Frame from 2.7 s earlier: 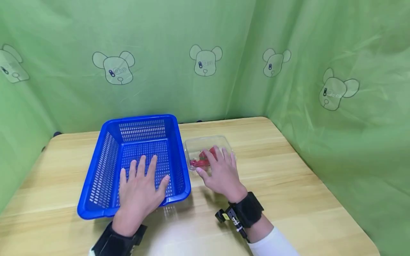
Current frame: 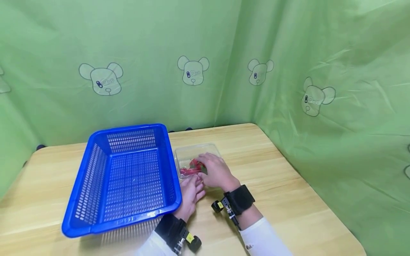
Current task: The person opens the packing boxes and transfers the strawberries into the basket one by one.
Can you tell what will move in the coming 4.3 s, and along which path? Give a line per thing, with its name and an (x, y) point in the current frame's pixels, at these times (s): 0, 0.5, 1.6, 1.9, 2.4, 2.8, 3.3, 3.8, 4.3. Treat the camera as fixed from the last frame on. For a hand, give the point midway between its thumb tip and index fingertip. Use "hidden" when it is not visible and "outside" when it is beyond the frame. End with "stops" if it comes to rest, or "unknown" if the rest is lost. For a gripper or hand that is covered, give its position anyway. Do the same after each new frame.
left hand: (209, 174) (209, 175) (211, 177) (211, 178) (212, 178) (212, 178) (225, 189) (223, 207) (139, 179)
right hand: (207, 166) (208, 164) (209, 166) (215, 161) (213, 144) (216, 136) (219, 149) (223, 153) (232, 168)

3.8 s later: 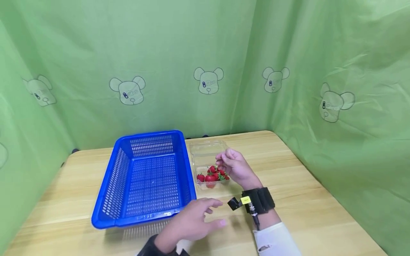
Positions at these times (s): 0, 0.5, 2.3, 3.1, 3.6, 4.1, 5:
left hand: (234, 210) (155, 178) (117, 188) stops
right hand: (236, 157) (244, 172) unknown

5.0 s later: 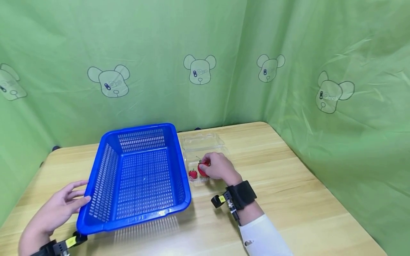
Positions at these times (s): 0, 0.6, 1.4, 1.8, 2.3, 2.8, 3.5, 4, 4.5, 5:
large strawberry with long stem: (203, 169) (203, 168) (202, 166) (201, 166) (200, 166) (197, 167) (192, 168) (189, 169) (186, 170) (182, 171)
right hand: (211, 166) (210, 164) (209, 162) (209, 162) (207, 162) (205, 162) (201, 164) (197, 166) (194, 167) (191, 169)

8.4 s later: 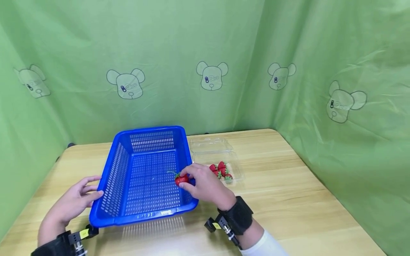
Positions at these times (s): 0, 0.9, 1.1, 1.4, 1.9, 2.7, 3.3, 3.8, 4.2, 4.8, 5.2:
large strawberry with long stem: (181, 180) (127, 196) stops
right hand: (190, 179) (193, 176) (196, 173) (202, 168) (210, 166) (211, 167) (210, 167) (206, 169) (206, 172) (207, 175) (209, 175)

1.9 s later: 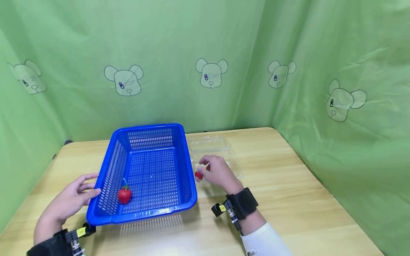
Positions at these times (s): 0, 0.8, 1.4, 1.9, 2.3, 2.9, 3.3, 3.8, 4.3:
right hand: (209, 165) (210, 166) (208, 166) (205, 168) (205, 170) (206, 173) (207, 174) (208, 173) (208, 168)

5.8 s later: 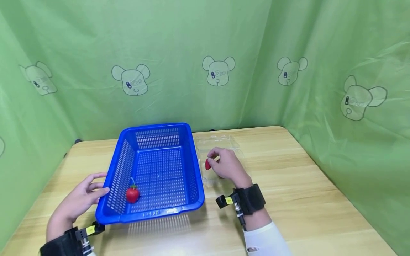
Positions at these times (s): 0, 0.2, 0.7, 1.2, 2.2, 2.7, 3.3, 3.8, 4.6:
small red strawberry: (209, 164) (209, 163) (208, 162) (206, 163) (203, 163) (201, 164) (197, 166) (193, 167) (186, 173)

